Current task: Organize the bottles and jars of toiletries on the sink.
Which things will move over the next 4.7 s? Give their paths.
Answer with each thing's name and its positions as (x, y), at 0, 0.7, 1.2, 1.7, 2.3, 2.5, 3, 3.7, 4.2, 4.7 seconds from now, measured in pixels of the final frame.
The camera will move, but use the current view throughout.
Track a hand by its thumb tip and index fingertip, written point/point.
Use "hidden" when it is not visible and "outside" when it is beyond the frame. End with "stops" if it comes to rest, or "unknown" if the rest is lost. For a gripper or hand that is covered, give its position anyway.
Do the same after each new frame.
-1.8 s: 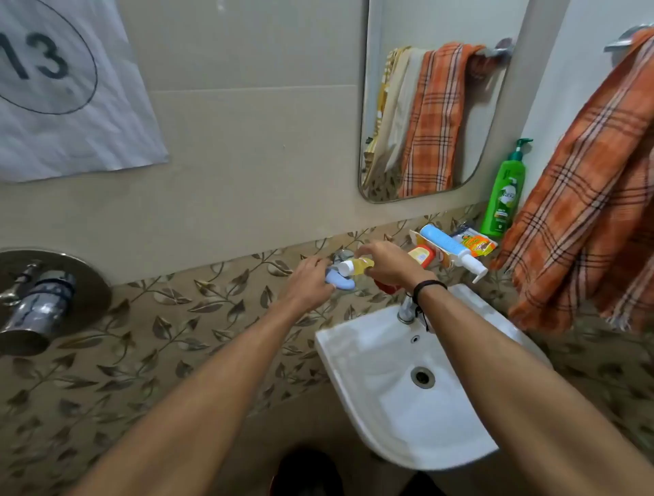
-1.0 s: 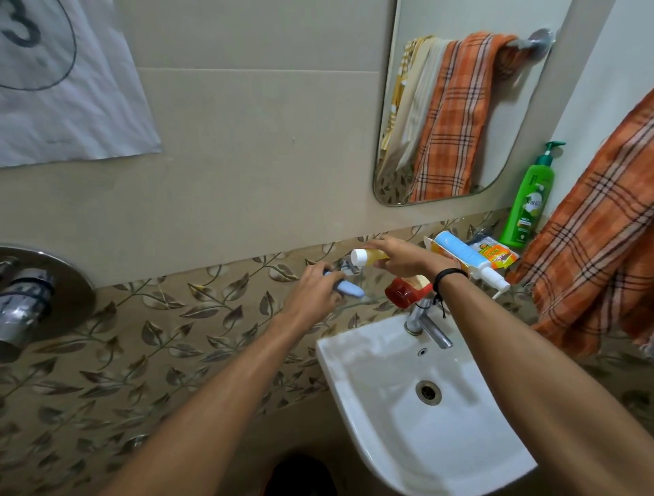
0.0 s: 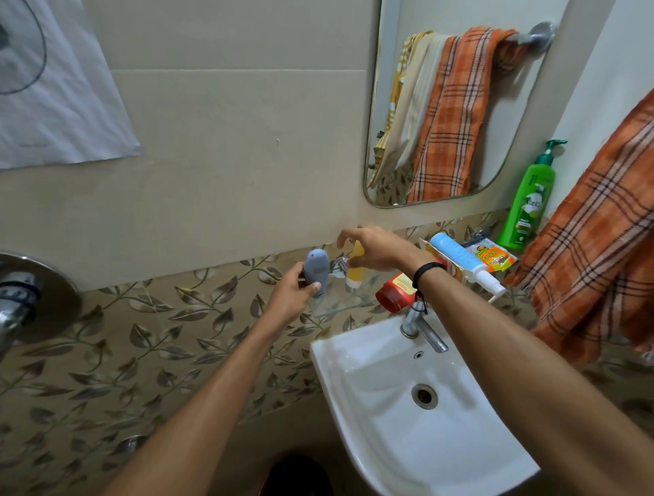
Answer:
small blue-grey bottle: (317, 272) (319, 272) (318, 273) (324, 271) (329, 267) stops
small yellow bottle with white cap: (356, 265) (360, 266) (359, 264) (367, 263) (372, 261) stops
red shampoo bottle: (402, 289) (402, 289) (402, 289) (402, 289) (402, 289) (411, 287) (417, 282) (429, 244) (431, 238) (430, 234)
left hand: (318, 285)/(316, 267) (319, 288)/(318, 267) (317, 291)/(316, 269) (323, 288)/(321, 267) (315, 284)/(303, 253) (334, 291)/(338, 279) (391, 315)/(402, 286) (433, 234)/(427, 209) (427, 218)/(441, 206) (416, 215)/(438, 199)
right hand: (347, 265)/(341, 246) (362, 259)/(358, 247) (359, 259)/(356, 245) (367, 259)/(363, 244) (387, 255)/(388, 238) (409, 258)/(419, 262) (429, 285)/(415, 272) (416, 265)/(421, 247) (415, 266)/(429, 231) (419, 258)/(429, 236)

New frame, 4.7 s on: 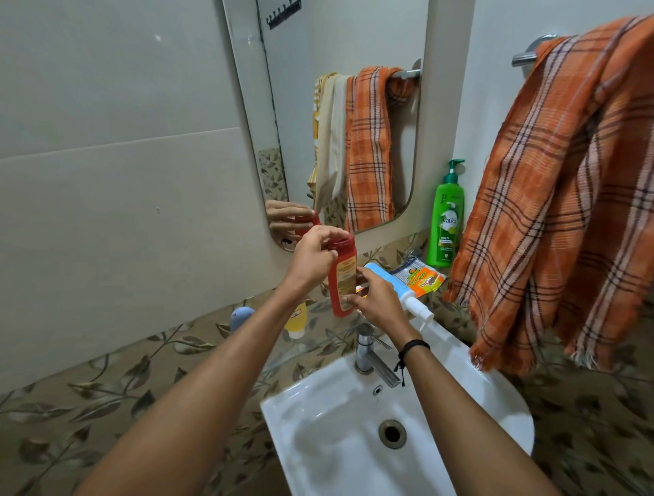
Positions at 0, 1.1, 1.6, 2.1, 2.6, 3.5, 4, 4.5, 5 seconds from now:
light blue pump bottle: (396, 289) (395, 283) (393, 263) (385, 256) (388, 257) (386, 258) (392, 258) stops
left hand: (328, 256)/(346, 237) (340, 255)/(343, 232) (374, 285)/(382, 263) (394, 295)/(390, 271) (389, 288)/(371, 263) (388, 287)/(372, 268) (392, 285)/(377, 270) (394, 285)/(377, 268) (403, 295)/(399, 273)
right hand: (344, 297)/(351, 271) (416, 304)/(417, 288) (397, 246)/(406, 246) (385, 242)/(383, 235) (390, 241)/(387, 243) (422, 239)/(465, 219) (423, 256)/(457, 237) (420, 258)/(460, 238) (514, 217)/(531, 213)

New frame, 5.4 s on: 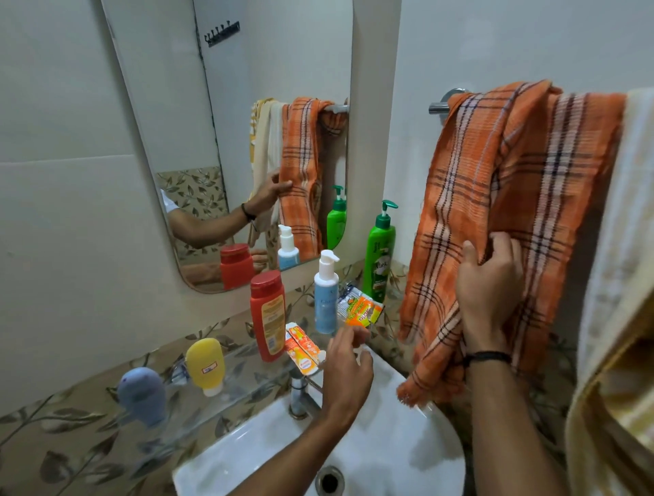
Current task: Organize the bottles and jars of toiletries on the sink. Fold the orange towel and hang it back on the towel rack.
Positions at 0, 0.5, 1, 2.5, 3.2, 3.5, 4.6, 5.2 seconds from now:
orange plaid towel: (501, 230) (504, 244) (462, 464) outside hidden hidden hidden hidden
left hand: (364, 351)/(370, 338) (434, 300)/(434, 297) (481, 399)/(491, 384) unknown
right hand: (472, 244)/(484, 241) (505, 328)/(509, 307) (543, 491)/(504, 482) unknown

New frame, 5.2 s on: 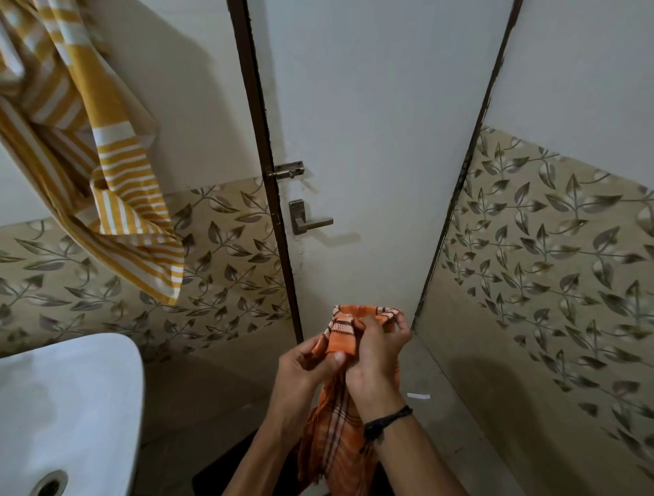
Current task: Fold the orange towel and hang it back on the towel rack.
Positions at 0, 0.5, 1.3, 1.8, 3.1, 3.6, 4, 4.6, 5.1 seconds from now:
orange plaid towel: (342, 399) (336, 363) (338, 399) (339, 371) (325, 342) (346, 349) (347, 371) (335, 350) (346, 361)
left hand: (343, 355)/(348, 339) (315, 332)/(334, 324) (304, 309)/(321, 327) (320, 331)/(328, 324) (237, 288)/(246, 284) (255, 297)/(256, 290) (311, 292)/(315, 298) (340, 307)/(344, 295) (340, 311)/(346, 300)
right hand: (361, 317)/(389, 311) (350, 307)/(342, 300) (319, 337)/(314, 336) (320, 326)/(325, 322) (409, 335)/(413, 332) (420, 317)/(427, 321) (369, 292)/(379, 308) (341, 304)/(339, 297) (352, 301)/(349, 290)

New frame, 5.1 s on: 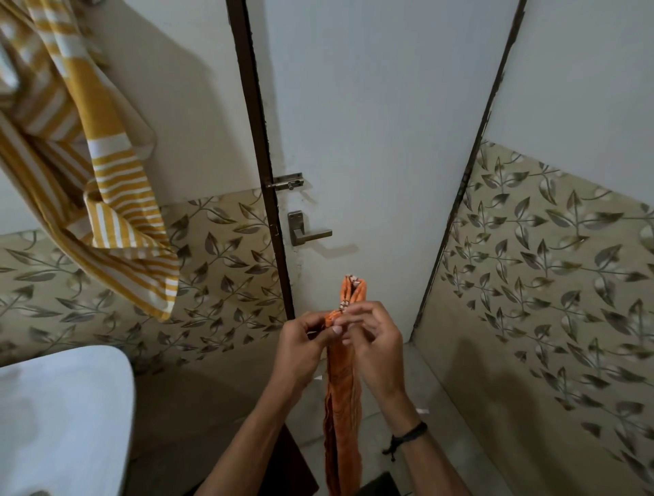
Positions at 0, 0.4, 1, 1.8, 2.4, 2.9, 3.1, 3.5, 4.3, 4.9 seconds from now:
orange plaid towel: (343, 384) (330, 390) (338, 350) (318, 392) (327, 388) (318, 406) (312, 403) (310, 392) (318, 383) (306, 372)
left hand: (338, 329)/(345, 319) (312, 321)/(324, 317) (304, 309)/(308, 304) (309, 326)/(312, 330) (308, 369)/(274, 306) (294, 363)/(271, 319) (301, 372)/(282, 322) (291, 367)/(267, 321) (279, 351)/(272, 324) (276, 324)/(278, 309)
right hand: (350, 320)/(347, 310) (363, 336)/(365, 308) (349, 314)/(352, 291) (354, 332)/(345, 331) (356, 335)/(347, 337) (341, 348)/(359, 322) (347, 359)/(361, 341) (339, 349)/(353, 329) (341, 338)/(346, 319) (346, 335)/(335, 311)

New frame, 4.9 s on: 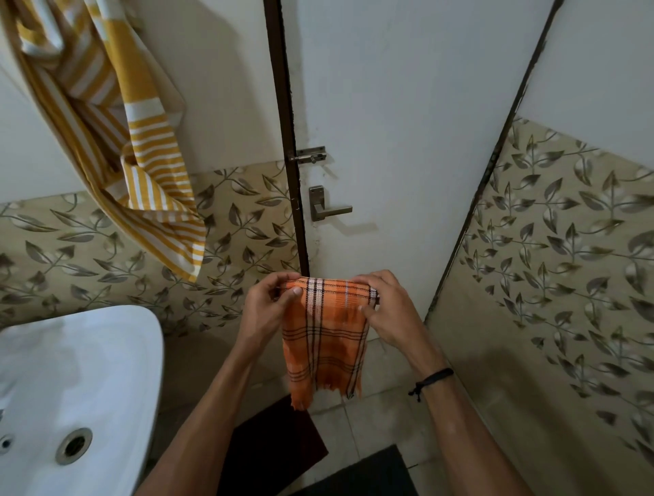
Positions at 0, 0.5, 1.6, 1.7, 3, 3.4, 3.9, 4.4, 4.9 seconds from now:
orange plaid towel: (323, 335) (321, 327) (344, 300) (343, 293) (311, 267) (297, 260) (152, 195) outside outside
left hand: (296, 290)/(299, 276) (296, 275)/(290, 242) (329, 287)/(324, 260) (324, 284)/(325, 259) (262, 230)/(266, 216) (236, 236)/(243, 226) (30, 164)/(63, 177) outside outside
right hand: (363, 304)/(353, 280) (341, 296)/(340, 281) (329, 244)/(329, 239) (364, 238)/(368, 228) (332, 223)/(330, 202) (323, 213)/(323, 202) (181, 134)/(191, 130) outside outside

